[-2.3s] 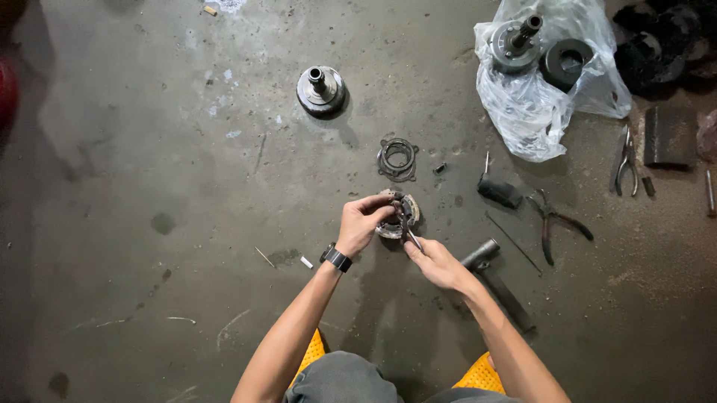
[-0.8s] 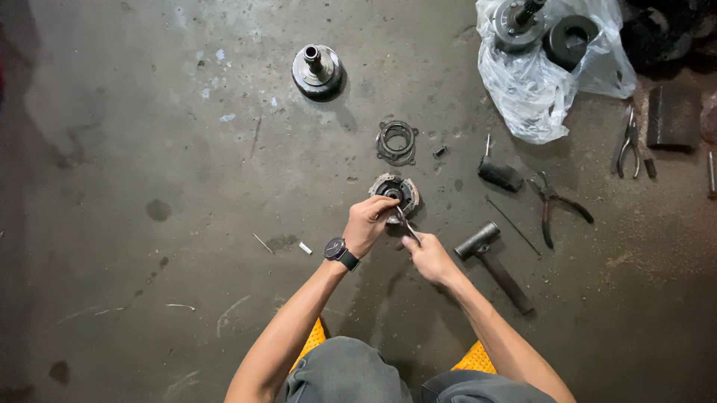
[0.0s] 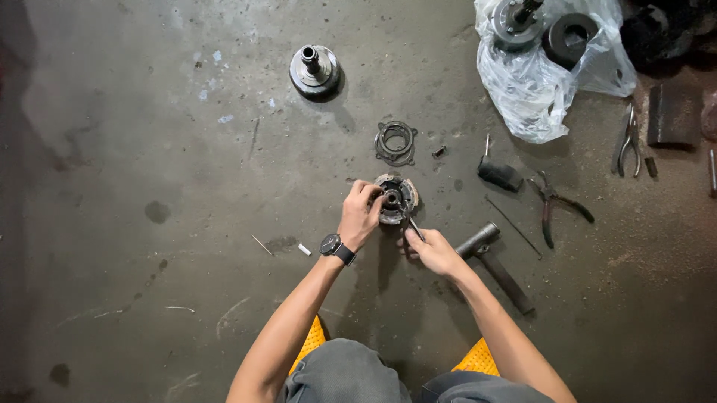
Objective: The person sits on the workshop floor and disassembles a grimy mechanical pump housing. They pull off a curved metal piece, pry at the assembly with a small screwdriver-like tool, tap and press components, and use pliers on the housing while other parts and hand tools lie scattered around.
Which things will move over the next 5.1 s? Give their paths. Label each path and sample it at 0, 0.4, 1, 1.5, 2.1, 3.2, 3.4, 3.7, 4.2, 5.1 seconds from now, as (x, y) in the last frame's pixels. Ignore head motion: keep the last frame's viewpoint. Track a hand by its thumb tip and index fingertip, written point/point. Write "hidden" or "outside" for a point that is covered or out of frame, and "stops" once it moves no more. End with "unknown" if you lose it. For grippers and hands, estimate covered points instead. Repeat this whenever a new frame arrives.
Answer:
silver slip-joint pliers: (413, 227) (409, 226) (409, 227) (409, 228) (409, 227) (443, 217) (451, 216) (447, 206) (420, 198) (447, 193)
left hand: (383, 198)/(382, 188) (381, 193)/(381, 186) (387, 205)/(390, 195) (388, 213)/(394, 202) (385, 210)/(394, 198) (394, 223)/(392, 222) (386, 215)/(385, 209) (396, 219)/(397, 210) (397, 217)/(400, 207) (400, 221)/(376, 177)
right hand: (409, 232)/(402, 246) (404, 230)/(399, 244) (404, 233)/(415, 247) (405, 236)/(415, 247) (403, 233)/(405, 246) (431, 224)/(427, 220) (444, 218)/(446, 205) (433, 201)/(435, 197) (407, 192)/(410, 191) (433, 186)/(433, 185)

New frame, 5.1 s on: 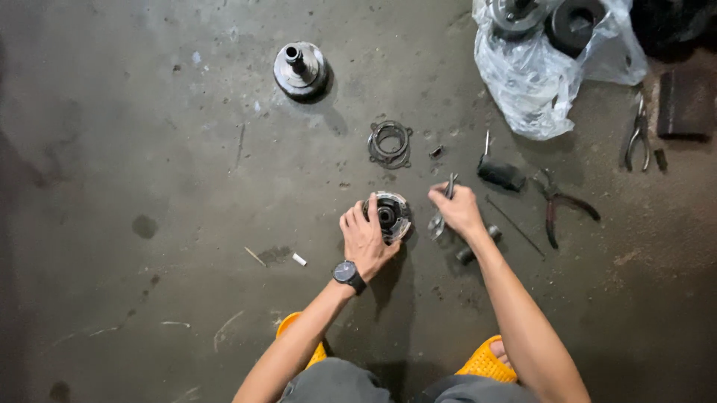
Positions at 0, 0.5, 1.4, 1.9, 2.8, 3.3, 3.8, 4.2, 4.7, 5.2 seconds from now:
round grimy metal housing with curved shoes: (385, 216) (397, 200) (390, 206) (394, 210) stops
silver slip-joint pliers: (445, 204) (453, 182) (440, 243) (405, 239) (409, 242) (408, 242) (409, 241) (411, 243) (410, 239) (407, 238)
small dark spring: (436, 151) (415, 171) (381, 203) (385, 205) hidden hidden hidden hidden hidden hidden
left hand: (395, 237)/(368, 193) (404, 225)/(394, 189) (369, 205)/(375, 195) (373, 208)/(377, 198) (382, 223)/(386, 213) (383, 224)/(390, 214) (388, 224)/(394, 214) (375, 213)/(381, 200) stops
right hand: (430, 198)/(430, 194) (437, 174)/(443, 171) (439, 245)/(439, 246) (404, 245)/(397, 251) (403, 249)/(414, 254) (395, 255)/(400, 258) (400, 253)/(404, 262) (408, 251)/(402, 262) (405, 244)/(402, 256) (399, 242)/(408, 256)

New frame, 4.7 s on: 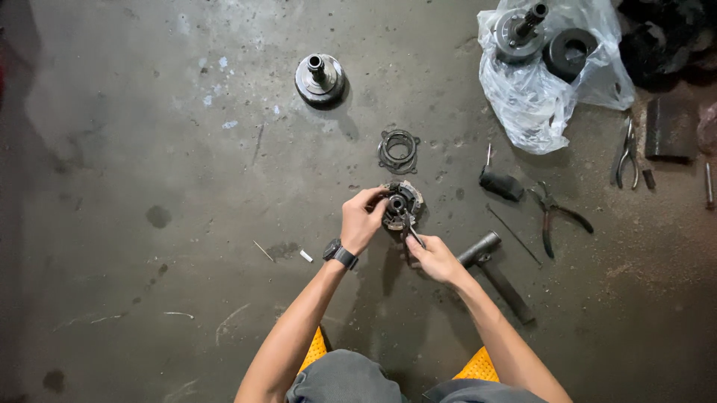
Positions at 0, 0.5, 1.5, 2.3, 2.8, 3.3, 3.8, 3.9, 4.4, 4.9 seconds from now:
silver slip-joint pliers: (414, 235) (412, 232) (410, 232) (432, 218) (420, 195) (457, 217) (434, 213) (427, 208) (458, 186) (462, 184)
left hand: (386, 201)/(386, 189) (386, 203)/(389, 193) (389, 214)/(396, 203) (408, 229)/(407, 225) (373, 219)/(371, 216) (400, 223)/(404, 216) (402, 221)/(404, 213) (403, 222)/(405, 213) (406, 225)/(402, 204) (403, 235)/(390, 182)
right hand: (409, 240)/(406, 252) (405, 235)/(413, 250) (399, 240)/(401, 241) (420, 227)/(416, 223) (422, 202)/(425, 195) (452, 217)/(452, 207) (422, 201)/(423, 198) (418, 201)/(419, 198) (450, 174)/(459, 180) (510, 232)/(520, 223)

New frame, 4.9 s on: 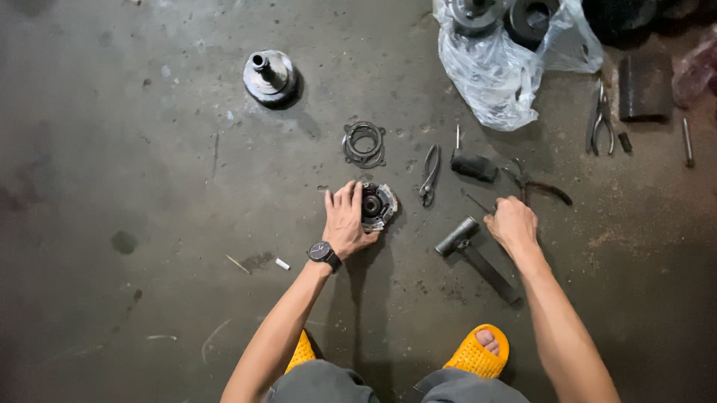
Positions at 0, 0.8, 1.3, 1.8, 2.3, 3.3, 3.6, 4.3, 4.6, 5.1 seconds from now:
round grimy metal housing with curved shoes: (372, 207) (390, 223) (386, 223) (390, 221) (389, 223) (386, 227) (385, 233) (390, 219) stops
long thin metal hook rod: (488, 212) (419, 222) (411, 217) (402, 244) (396, 248) (395, 232) (401, 228) (416, 219) (410, 219) (407, 240)
left hand: (378, 233)/(358, 182) (363, 242)/(354, 219) (366, 236)/(358, 212) (376, 232)/(364, 202) (374, 231)/(365, 206) (376, 229)/(367, 213) (370, 225)/(366, 211) (391, 244)/(365, 217) (387, 246)/(367, 220) (381, 228)/(368, 200)
right hand: (489, 216)/(499, 205) (411, 225)/(415, 218) (400, 223)/(413, 220) (398, 243)/(398, 244) (395, 245)/(393, 248) (393, 238)/(396, 236) (379, 225)/(383, 222) (414, 220)/(416, 215) (406, 221)/(413, 219) (405, 240)/(405, 240)

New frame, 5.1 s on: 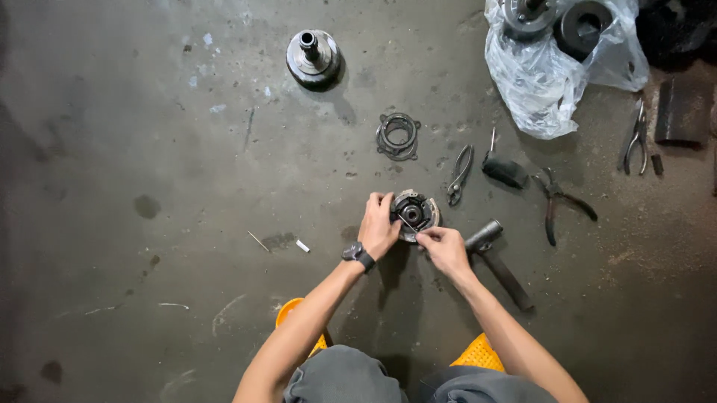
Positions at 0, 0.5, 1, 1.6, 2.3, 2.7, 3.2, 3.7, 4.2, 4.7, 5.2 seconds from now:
long thin metal hook rod: (422, 236) (419, 238) (414, 241) (423, 237) (438, 222) (446, 214) (432, 215) (429, 235) (416, 243) (425, 238) (464, 219)
left hand: (398, 221)/(389, 192) (397, 220)/(391, 195) (397, 220)/(392, 200) (398, 222)/(391, 209) (415, 239)/(426, 198) (411, 235)/(392, 208) (407, 235)/(392, 210) (403, 222)/(391, 193) (399, 220)/(398, 197) (400, 221)/(395, 206) (397, 213)/(392, 201)
right hand: (419, 236)/(419, 237) (416, 236)/(417, 235) (412, 238)/(410, 241) (417, 235)/(419, 233) (472, 222)/(481, 223) (436, 215)/(442, 216) (425, 219)/(431, 218) (425, 229)/(426, 229) (414, 237)/(411, 242) (419, 236)/(422, 234) (455, 215)/(458, 210)

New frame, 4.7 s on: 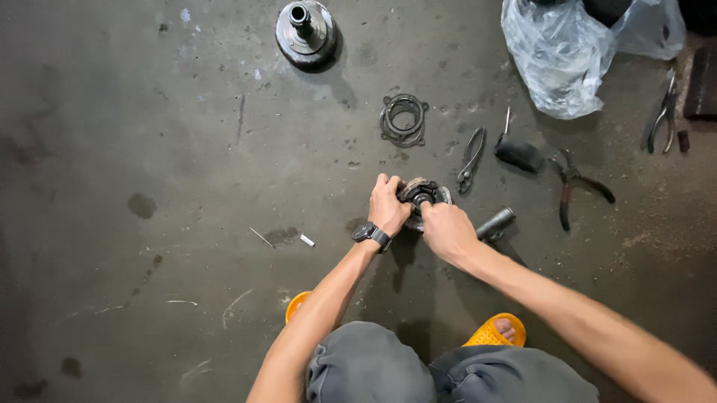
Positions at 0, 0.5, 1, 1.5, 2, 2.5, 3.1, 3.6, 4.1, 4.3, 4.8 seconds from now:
round grimy metal housing with curved shoes: (423, 204) (420, 203) (423, 183) (423, 185) (414, 183) (420, 184) (414, 180) (417, 179) (412, 176) (413, 175) (413, 171)
silver slip-joint pliers: (472, 160) (472, 160) (472, 153) (481, 180) (459, 186) (472, 173) (460, 174) (478, 164) (450, 170) (455, 169) (476, 166)
long thin metal hook rod: (435, 217) (473, 196) (511, 174) stops
left hand: (407, 202)/(402, 187) (404, 195)/(398, 182) (422, 198)/(397, 160) (430, 214)/(415, 154) (429, 206)/(407, 156) (416, 195)/(423, 157) (430, 195)/(408, 151) (415, 196)/(425, 150) (421, 193)/(405, 150) (422, 194)/(405, 149) (403, 193)/(403, 149)
right hand: (427, 216)/(430, 214) (464, 193)/(467, 188) (459, 156)/(478, 159) (469, 170)/(465, 167) (451, 169)/(448, 172) (460, 161)/(459, 161) (447, 160)/(450, 161) (464, 150)/(462, 153) (438, 158)/(439, 159) (437, 156)/(438, 157) (459, 135)/(480, 132)

